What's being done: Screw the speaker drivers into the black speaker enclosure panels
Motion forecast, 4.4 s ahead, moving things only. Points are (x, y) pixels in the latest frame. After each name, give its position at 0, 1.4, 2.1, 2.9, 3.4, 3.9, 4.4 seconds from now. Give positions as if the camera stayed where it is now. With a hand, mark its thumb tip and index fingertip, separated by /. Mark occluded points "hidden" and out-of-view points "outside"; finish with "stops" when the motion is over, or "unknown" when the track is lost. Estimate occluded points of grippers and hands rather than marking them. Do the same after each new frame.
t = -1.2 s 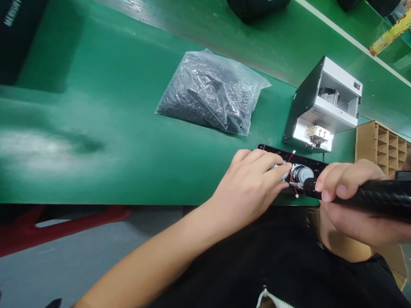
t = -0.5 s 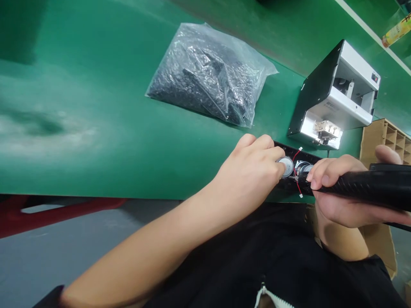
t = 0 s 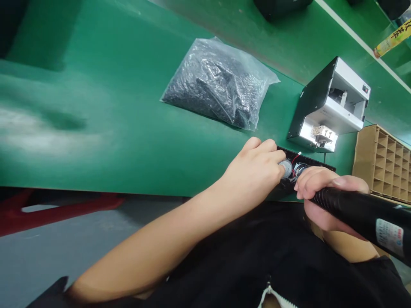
black electric screwdriver: (360, 214) (397, 125) (399, 118) (361, 136) (342, 135) (340, 135) (345, 132)
black speaker panel with two drivers: (297, 173) (307, 171) (307, 172) (304, 170) stops
left hand: (281, 171)/(275, 176) (287, 187)/(288, 141) (287, 187)/(287, 140) (291, 191)/(288, 140) stops
right hand: (335, 209)/(342, 189) outside outside outside/(378, 100) outside/(354, 103) outside/(350, 103) (391, 123)/(358, 96)

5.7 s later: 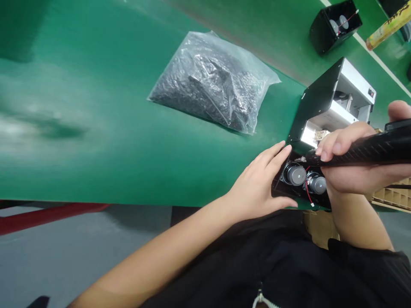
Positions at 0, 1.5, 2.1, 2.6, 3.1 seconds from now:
black electric screwdriver: (366, 151) hidden (360, 148) (358, 165) (367, 157)
left hand: (295, 205)/(291, 146) (306, 202)/(305, 148) (289, 204)/(288, 143) (288, 202)/(289, 144) (291, 200)/(290, 144)

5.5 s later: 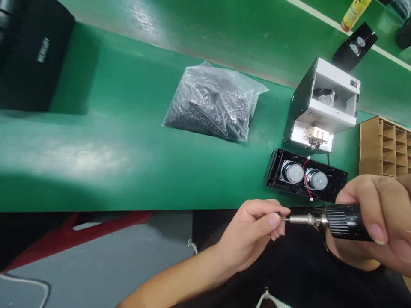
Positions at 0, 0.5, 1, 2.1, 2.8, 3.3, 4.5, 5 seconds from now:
black electric screwdriver: hidden hidden hidden (313, 151) (306, 151) hidden (337, 142) (355, 126)
left hand: (283, 220)/(286, 214) (280, 207)/(278, 225) (290, 219)/(284, 187) (293, 199)/(278, 143) (293, 199)/(279, 143) (294, 200)/(280, 144) (287, 200)/(277, 145) (283, 195)/(274, 149)

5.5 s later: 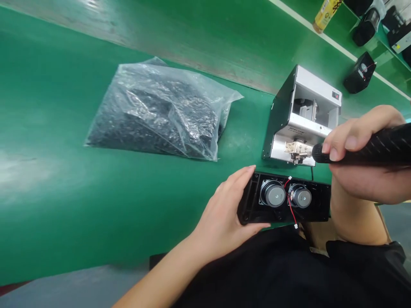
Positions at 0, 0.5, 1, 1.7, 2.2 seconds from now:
black electric screwdriver: (369, 149) (363, 140) (362, 137) (376, 189) hidden

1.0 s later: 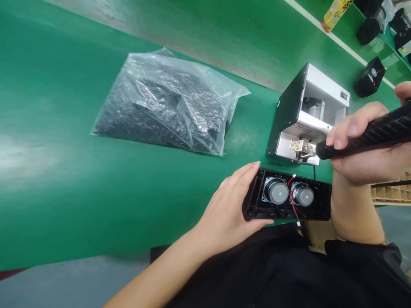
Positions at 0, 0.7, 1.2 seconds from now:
black electric screwdriver: (372, 137) (386, 188) hidden

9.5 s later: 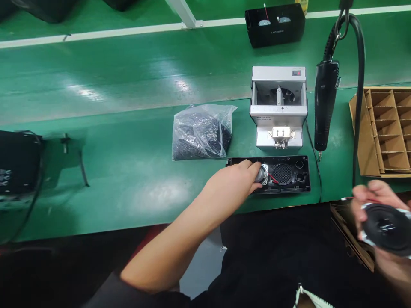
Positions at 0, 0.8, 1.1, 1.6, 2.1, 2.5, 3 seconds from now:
round silver speaker driver: (387, 228) (288, 209) (285, 200) (275, 192) (284, 172) (279, 173) (280, 176)
left hand: (254, 184)/(256, 171) (285, 215)/(290, 196) (281, 213)/(285, 198) (261, 198)/(270, 184) (264, 184)/(270, 190) (251, 181)/(257, 186) (249, 180)/(256, 181)
right hand: outside/(377, 194) (274, 231)/(273, 205) (286, 231)/(266, 222) (284, 206)/(269, 194) (293, 181)/(279, 167) (286, 181)/(276, 170) (284, 183)/(278, 170)

